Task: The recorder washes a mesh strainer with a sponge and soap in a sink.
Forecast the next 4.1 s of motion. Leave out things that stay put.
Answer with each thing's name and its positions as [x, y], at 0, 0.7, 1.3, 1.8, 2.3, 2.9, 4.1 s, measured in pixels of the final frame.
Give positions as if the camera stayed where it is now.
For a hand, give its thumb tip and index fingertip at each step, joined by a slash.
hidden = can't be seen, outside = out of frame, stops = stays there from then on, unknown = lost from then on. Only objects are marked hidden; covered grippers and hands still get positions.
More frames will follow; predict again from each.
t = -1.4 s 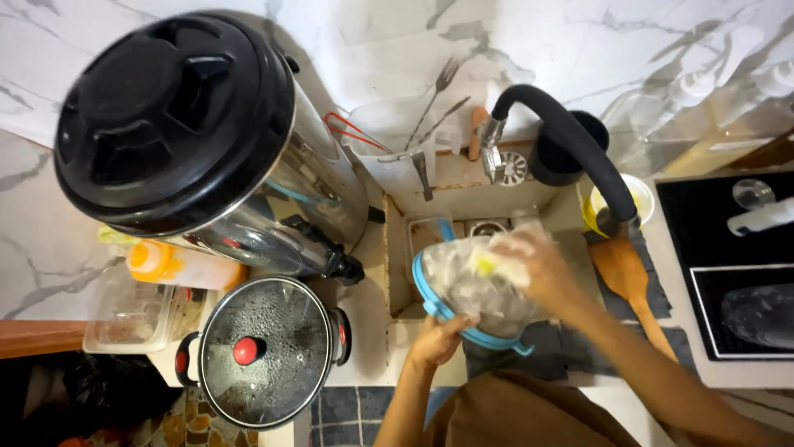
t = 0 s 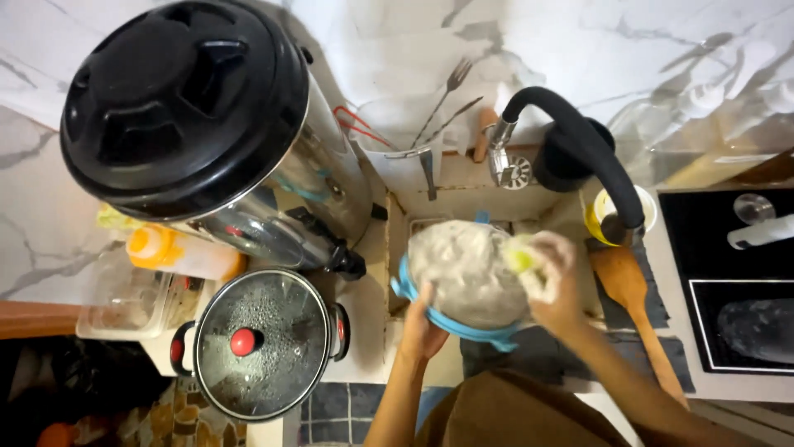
blue-rimmed mesh strainer: [464, 278] [451, 286] [448, 289] [471, 285] [489, 314] [448, 291] [454, 305]
yellow-green soapy sponge: [522, 261] [528, 253] [497, 279] [467, 329] [447, 276] [448, 262] [528, 285]
left hand: [431, 287]/[450, 268] [379, 278]/[427, 255] [383, 292]/[407, 279] [409, 303]/[431, 289] [424, 310]/[432, 298] [392, 303]/[406, 306] [376, 295]/[400, 284]
right hand: [522, 274]/[521, 249] [529, 269]/[527, 246] [507, 294]/[499, 273] [480, 351]/[467, 335] [459, 296]/[442, 273] [467, 268]/[447, 254] [527, 284]/[525, 270]

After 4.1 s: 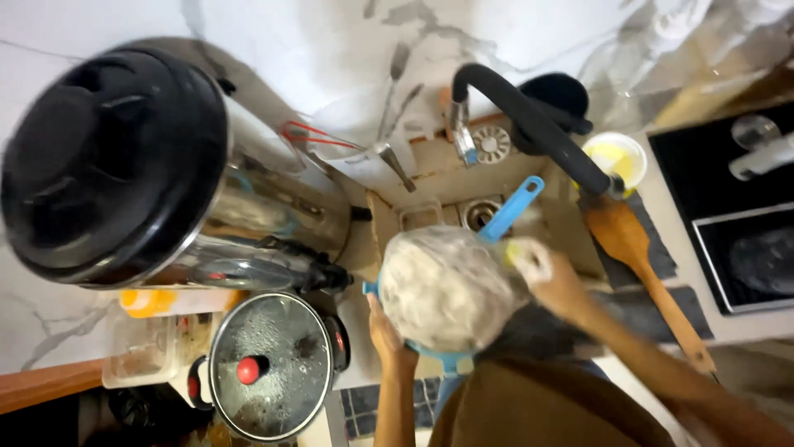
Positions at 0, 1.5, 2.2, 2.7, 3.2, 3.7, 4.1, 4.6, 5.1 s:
blue-rimmed mesh strainer: [447, 289] [456, 293] [453, 284] [468, 284] [464, 286] [491, 250] [524, 261] [532, 272] [532, 257]
yellow-green soapy sponge: [517, 256] [477, 308] [506, 237] [502, 216] [505, 231] [556, 256] [603, 294] [620, 261] [623, 262]
left hand: [366, 296]/[390, 279] [415, 307]/[445, 286] [422, 300]/[425, 281] [418, 282]/[443, 258] [408, 274]/[425, 257] [506, 274]/[497, 249] [556, 324]/[547, 311] [474, 290]/[467, 270] [455, 267]/[477, 255]
right hand: [516, 256]/[513, 241] [480, 322]/[475, 303] [489, 236]/[490, 229] [489, 221]/[489, 210] [496, 232]/[496, 221] [551, 258]/[550, 244] [594, 258]/[592, 243] [591, 266]/[598, 244] [593, 261]/[600, 246]

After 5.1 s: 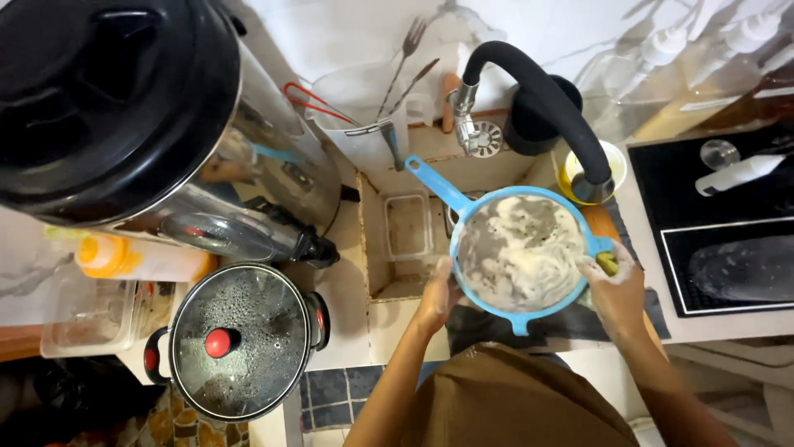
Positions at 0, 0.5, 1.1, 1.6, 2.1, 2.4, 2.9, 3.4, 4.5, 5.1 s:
blue-rimmed mesh strainer: [521, 253] [519, 259] [550, 252] [537, 253] [493, 245] [518, 252] [518, 247] [514, 250] [510, 260] [521, 265]
yellow-green soapy sponge: [607, 263] [592, 275] [627, 265] [624, 262] [519, 228] [492, 231] [496, 222] [511, 228] [504, 261] [490, 245]
left hand: [446, 257]/[465, 248] [470, 266]/[459, 260] [457, 247]/[457, 246] [480, 256]/[482, 250] [457, 268]/[464, 264] [474, 268]/[470, 253] [468, 271]/[467, 265] [462, 275]/[462, 260] [458, 264]/[463, 241] [474, 269]/[480, 242]
right hand: [580, 260]/[587, 247] [562, 275]/[582, 245] [597, 265]/[620, 244] [597, 258]/[615, 245] [528, 244]/[537, 209] [512, 224]/[517, 206] [495, 242]/[496, 231] [504, 245]/[504, 235] [513, 255]/[506, 244] [486, 252]/[484, 242]

